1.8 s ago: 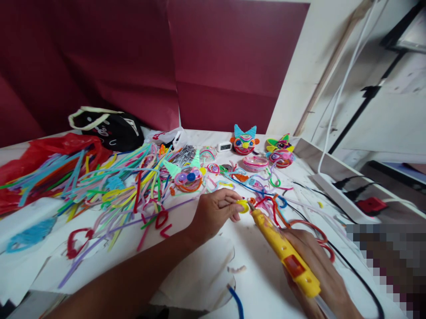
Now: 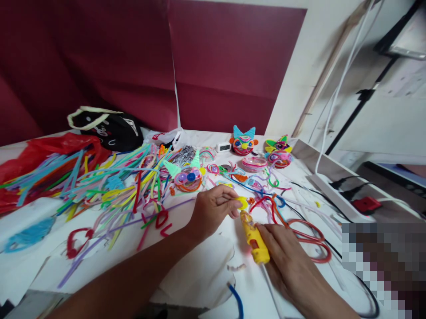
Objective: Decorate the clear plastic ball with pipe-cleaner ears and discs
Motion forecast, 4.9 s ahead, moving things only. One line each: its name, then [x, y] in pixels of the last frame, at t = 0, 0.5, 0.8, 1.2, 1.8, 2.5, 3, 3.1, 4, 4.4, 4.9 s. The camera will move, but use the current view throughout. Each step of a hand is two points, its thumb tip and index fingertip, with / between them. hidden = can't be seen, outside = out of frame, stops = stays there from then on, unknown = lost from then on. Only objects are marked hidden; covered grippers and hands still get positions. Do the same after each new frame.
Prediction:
yellow hot glue gun: [255, 239] [251, 249] stops
yellow pipe-cleaner disc: [242, 203] [245, 205] [244, 204] [245, 205] [246, 207] [245, 210] [246, 213] [246, 212] [246, 218] [243, 220] [242, 220]
left hand: [248, 204]/[236, 200] [251, 206]/[242, 202] [251, 206]/[242, 202] [246, 206]/[245, 205] [245, 207]/[246, 208] [244, 208]/[245, 212] [248, 209]/[244, 208] [247, 208]/[245, 208] [245, 212]/[247, 216] stops
right hand: [263, 251]/[254, 228] [260, 223]/[254, 216] [247, 209]/[245, 213] [250, 211]/[248, 216] [252, 213]/[250, 217] [250, 211]/[247, 211] [251, 210]/[251, 216] [251, 209]/[251, 214] [249, 219]/[249, 221] [246, 222]/[248, 225] [245, 218]/[246, 224]

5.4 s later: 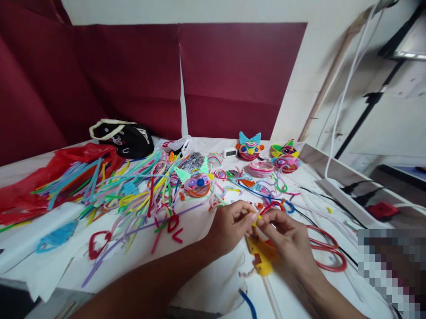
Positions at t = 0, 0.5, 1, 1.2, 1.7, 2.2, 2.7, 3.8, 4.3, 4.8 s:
yellow pipe-cleaner disc: [257, 220] [255, 218] [256, 216] [257, 216] [257, 214] [256, 214] [254, 213] [227, 182] [181, 180] [179, 185]
left hand: [257, 216]/[256, 219] [255, 212]/[254, 218] [256, 214]/[254, 228] [256, 214]/[254, 228] [257, 216]/[255, 227] [257, 213]/[257, 214] [255, 208]/[253, 215] [229, 178]/[225, 183] [182, 177]/[180, 180] [176, 183]/[178, 185]
right hand: [258, 220]/[259, 228] [256, 220]/[260, 225] [259, 218]/[262, 222] [258, 219]/[263, 223] [258, 217]/[263, 223] [259, 218]/[262, 223] [256, 216]/[258, 224] [254, 216]/[255, 219] [252, 230]/[251, 233] [211, 191]/[214, 187]

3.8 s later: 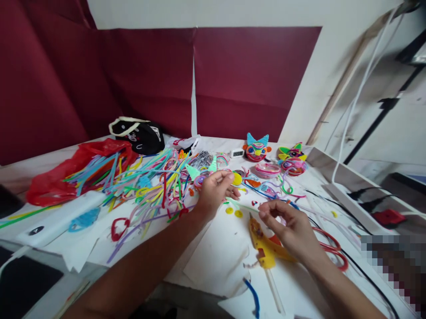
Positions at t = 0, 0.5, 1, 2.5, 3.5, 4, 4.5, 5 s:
yellow pipe-cleaner disc: [236, 179] [193, 175] [190, 180] [188, 177] [231, 168] [237, 169] [238, 173] [236, 175]
decorated plastic ball with mint ears: [203, 181] [203, 181] [203, 181] [207, 175] [262, 172] [261, 173] [260, 175] [257, 178]
left hand: [238, 176]/[234, 180] [194, 173]/[192, 175] [188, 178]/[189, 180] [186, 175]/[185, 180] [223, 167]/[226, 171] [231, 169]/[234, 175] [231, 172]/[233, 180] [231, 175]/[232, 181]
right hand: [260, 212]/[261, 215] [257, 225]/[256, 228] [219, 187]/[222, 184] [212, 179]/[222, 180] [277, 172]/[271, 165] [275, 177]/[270, 171] [274, 180]/[269, 171] [271, 183]/[269, 184]

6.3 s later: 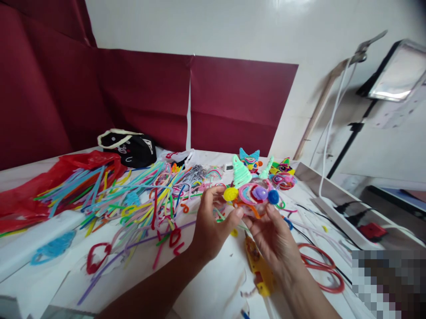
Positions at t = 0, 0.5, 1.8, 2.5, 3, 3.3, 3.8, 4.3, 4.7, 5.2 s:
yellow pipe-cleaner disc: [230, 194] [222, 197] [204, 187] [200, 186] [203, 188] [203, 188] [203, 188] [206, 190] stops
decorated plastic ball with mint ears: [254, 197] [243, 201] [226, 190] [220, 190] [223, 192] [222, 193] [222, 192] [226, 194] [230, 197] [226, 196]
left hand: [239, 209]/[225, 190] [247, 218]/[232, 196] [230, 200]/[219, 191] [220, 197]/[212, 189] [222, 200]/[216, 190] [222, 199]/[215, 188] [221, 198]/[215, 188] [224, 201]/[221, 191] [227, 204]/[227, 191] [223, 202]/[221, 196]
right hand: [266, 203]/[266, 203] [255, 208]/[258, 205] [260, 205]/[257, 204] [268, 225]/[267, 231] [254, 266]/[263, 286] [256, 264]/[265, 284] [254, 259]/[264, 279] [257, 250]/[265, 271] [252, 261]/[261, 279] [252, 256]/[259, 275]

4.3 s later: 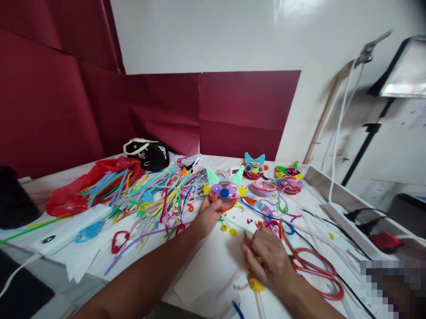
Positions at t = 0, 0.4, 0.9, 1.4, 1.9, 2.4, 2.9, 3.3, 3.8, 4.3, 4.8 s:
yellow pipe-cleaner disc: [206, 190] [209, 191] [209, 190] [209, 192] [206, 189] [200, 185] [194, 183] [192, 182] [194, 182] [198, 183] [199, 184]
decorated plastic ball with mint ears: [224, 194] [227, 197] [225, 196] [227, 197] [224, 194] [217, 187] [212, 184] [210, 183] [211, 183] [215, 186] [216, 187]
mint green pipe cleaner: [236, 225] [236, 225] [236, 225] [236, 225] [236, 225] [236, 225] [236, 225] [236, 225] [235, 208] hidden hidden
left hand: [221, 200]/[220, 191] [224, 202]/[226, 192] [221, 201]/[221, 196] [225, 203]/[223, 192] [223, 199]/[218, 189] [216, 193]/[211, 188] [212, 190]/[206, 186] [211, 188]/[207, 181] [212, 189]/[206, 180] [216, 191]/[210, 185] [217, 192]/[211, 190]
right hand: [247, 244]/[253, 263] [242, 254]/[248, 269] [241, 248]/[247, 266] [240, 254]/[246, 271] [239, 257]/[246, 274] [240, 253]/[241, 263] [203, 278]/[195, 266] [208, 250]/[202, 239] [232, 226]/[229, 225] outside/[189, 292] [207, 310]/[202, 288]

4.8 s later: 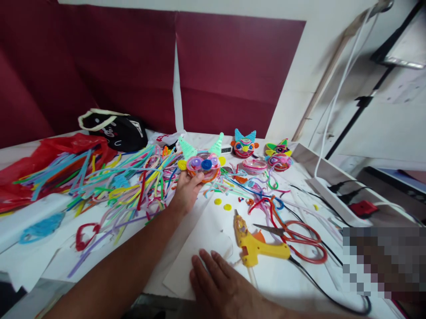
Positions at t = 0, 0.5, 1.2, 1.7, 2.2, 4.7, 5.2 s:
decorated plastic ball with mint ears: [203, 167] [205, 168] [206, 169] [209, 172] [210, 172] [209, 175] [208, 175]
white paper sheet: [203, 248] [215, 252] [202, 249] stops
left hand: [204, 173]/[197, 171] [205, 174]/[197, 170] [206, 176]/[199, 171] [208, 177]/[201, 174] [208, 178]/[203, 172] stops
right hand: [197, 297]/[190, 275] [221, 300]/[208, 279] [231, 291]/[226, 272] [238, 287]/[235, 270] [228, 281]/[239, 278] unknown

